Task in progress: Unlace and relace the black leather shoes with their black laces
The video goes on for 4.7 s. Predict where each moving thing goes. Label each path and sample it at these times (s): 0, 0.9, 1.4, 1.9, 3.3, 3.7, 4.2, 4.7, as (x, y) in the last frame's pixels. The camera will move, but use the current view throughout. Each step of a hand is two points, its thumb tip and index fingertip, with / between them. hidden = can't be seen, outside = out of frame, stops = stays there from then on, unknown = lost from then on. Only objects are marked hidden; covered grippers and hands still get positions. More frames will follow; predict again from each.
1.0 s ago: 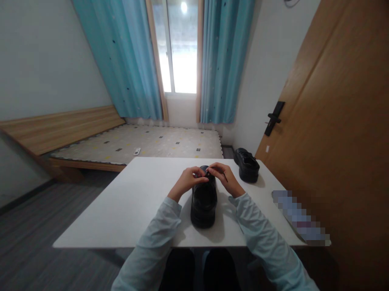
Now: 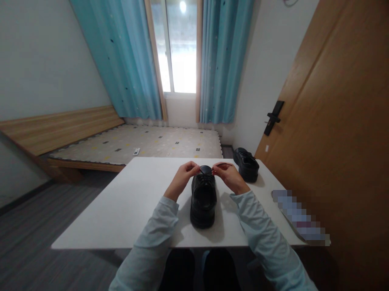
left hand: (201, 167)/(200, 171) (198, 168)/(194, 172) (197, 170)/(193, 175) (199, 173)/(195, 176) (201, 184)/(200, 183) (201, 184)/(200, 183) (200, 183)/(200, 183) (198, 180)/(200, 182)
right hand: (213, 168)/(214, 167) (218, 167)/(219, 172) (215, 171)/(218, 178) (222, 164)/(221, 166) (213, 188)/(214, 192) (212, 184)/(204, 186) (210, 181)/(205, 179) (208, 179)/(204, 179)

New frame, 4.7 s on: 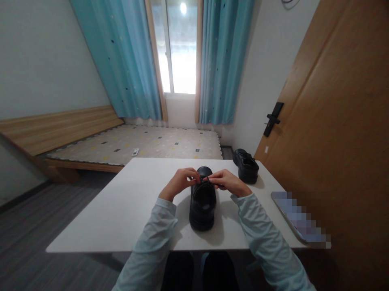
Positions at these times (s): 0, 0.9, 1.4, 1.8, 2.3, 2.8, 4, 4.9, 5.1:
left hand: (197, 181)/(200, 184) (200, 178)/(201, 180) (203, 178)/(204, 178) (205, 179)/(203, 178) (207, 181)/(207, 182) (207, 184)/(207, 182) (201, 181)/(201, 182) (199, 188)/(196, 188) (198, 188)/(195, 189)
right hand: (208, 180)/(204, 181) (208, 178)/(202, 178) (209, 180)/(204, 178) (208, 181)/(205, 179) (208, 182)/(204, 179) (207, 184)/(203, 180) (210, 181)/(212, 183) (214, 185)/(216, 188) (214, 186)/(217, 189)

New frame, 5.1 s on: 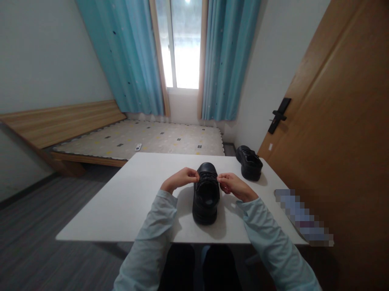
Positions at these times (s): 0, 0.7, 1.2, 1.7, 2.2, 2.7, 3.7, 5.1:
black leather shoe: (206, 195) (206, 195) (206, 195) (206, 195) (205, 194) (205, 194) (229, 161) (229, 159)
black shoelace: (208, 178) (208, 178) (220, 148) stops
left hand: (200, 182)/(197, 183) (200, 182)/(197, 184) (196, 166)/(196, 170) (194, 171)/(196, 172) (194, 173)/(195, 173) (191, 173)/(194, 173) (194, 175)/(196, 175) (194, 176)/(197, 176)
right hand: (217, 181)/(220, 184) (217, 181)/(220, 184) (219, 173)/(219, 174) (217, 194)/(215, 191) (200, 216)/(199, 198) (203, 213)/(203, 201) (231, 166)/(231, 158) (207, 194)/(204, 190)

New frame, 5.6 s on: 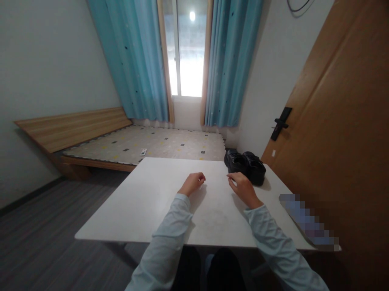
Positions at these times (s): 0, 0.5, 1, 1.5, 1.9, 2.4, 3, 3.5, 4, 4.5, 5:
black leather shoe: (235, 165) (234, 165) (233, 164) (227, 171) (220, 191) (215, 195) stops
black shoelace: (234, 155) (234, 155) (234, 155) (234, 155) (234, 155) (234, 155) (234, 155) (215, 176) (218, 175) (221, 175) (223, 174)
left hand: (202, 180)/(205, 180) (201, 181)/(205, 181) (201, 181)/(205, 181) (201, 178)/(204, 178) (201, 177)/(204, 177) (202, 176)/(204, 176) (207, 172)/(209, 171) (211, 174)/(214, 171) (217, 186)/(218, 171) stops
right hand: (230, 179)/(226, 177) (238, 175)/(237, 161) (236, 175)/(235, 164) (228, 184)/(225, 172) (220, 206)/(217, 193) (215, 212)/(211, 200) (215, 206)/(211, 192) (215, 177)/(218, 176) (218, 176)/(220, 179) (222, 173)/(223, 176) (231, 167)/(233, 171)

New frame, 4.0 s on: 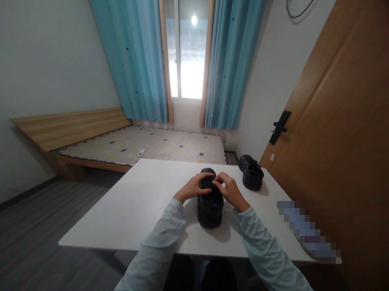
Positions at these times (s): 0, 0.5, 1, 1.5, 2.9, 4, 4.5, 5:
left hand: (212, 191)/(214, 176) (210, 190)/(213, 178) (209, 190)/(213, 177) (209, 190)/(212, 178) (194, 169)/(194, 167) (209, 186)/(209, 184) stops
right hand: (214, 181)/(216, 184) (217, 178)/(219, 181) (227, 171)/(229, 176) (236, 167)/(237, 172) (223, 178)/(221, 184) (213, 185)/(209, 186) (213, 186)/(209, 187) (213, 184)/(212, 182)

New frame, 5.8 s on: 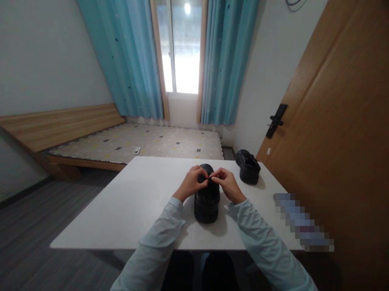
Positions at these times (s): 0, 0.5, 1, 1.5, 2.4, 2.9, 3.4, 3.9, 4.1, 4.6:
black shoelace: (209, 178) (209, 177) (211, 176) (214, 180) (217, 185) (214, 180) (214, 179) (213, 177) stops
right hand: (212, 178)/(214, 176) (215, 178)/(210, 172) (216, 179)/(216, 177) (238, 167)/(235, 167) (219, 173)/(220, 174) (213, 178)/(216, 180) (213, 174)/(216, 177) (215, 177)/(218, 171) (217, 177)/(219, 170) (220, 173)/(222, 167)

